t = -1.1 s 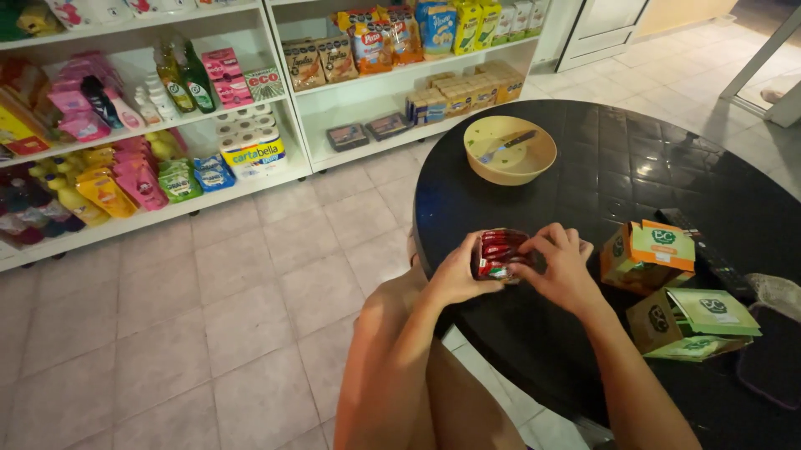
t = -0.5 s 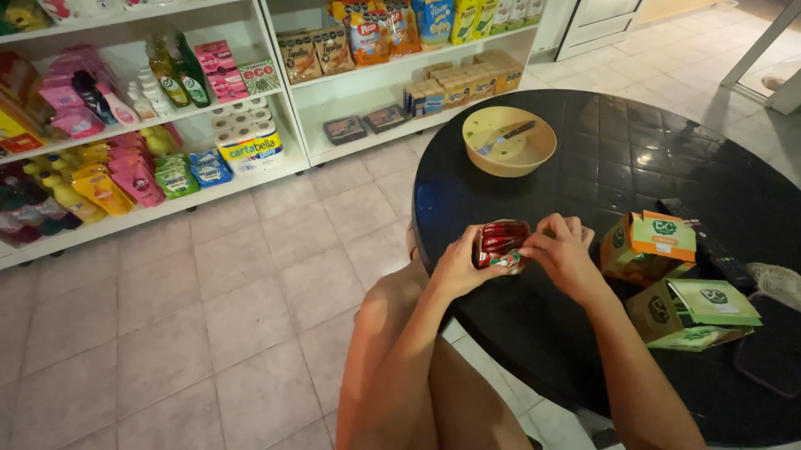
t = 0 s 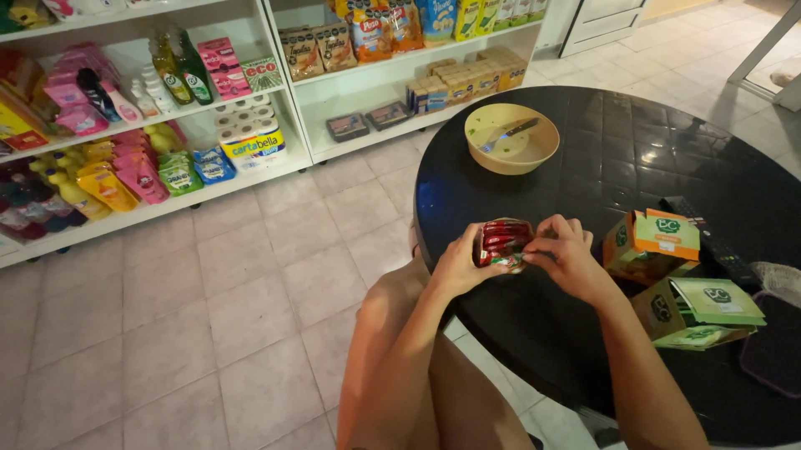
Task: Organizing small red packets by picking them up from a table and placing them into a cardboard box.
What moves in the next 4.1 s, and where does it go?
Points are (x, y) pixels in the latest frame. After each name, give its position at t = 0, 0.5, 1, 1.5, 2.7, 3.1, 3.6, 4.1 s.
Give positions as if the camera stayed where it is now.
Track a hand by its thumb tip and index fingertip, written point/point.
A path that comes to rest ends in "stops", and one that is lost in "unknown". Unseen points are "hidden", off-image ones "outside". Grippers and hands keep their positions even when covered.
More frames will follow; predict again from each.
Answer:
small red cardboard box of red packets: (504, 245) (504, 246) (504, 243) (505, 243) (503, 243) (501, 243) (586, 224) (785, 194)
left hand: (510, 272)/(490, 228) (513, 275)/(490, 227) (517, 272)/(489, 230) (513, 276)/(486, 228) (497, 264)/(485, 223) (497, 273)/(483, 224) (493, 261)/(475, 215) (493, 257)/(493, 230)
right hand: (525, 259)/(531, 258) (524, 252)/(526, 252) (524, 256)/(528, 252) (524, 259)/(526, 251) (521, 259)/(524, 256) (517, 256)/(522, 256) (621, 250)/(619, 247) (794, 207)/(785, 213)

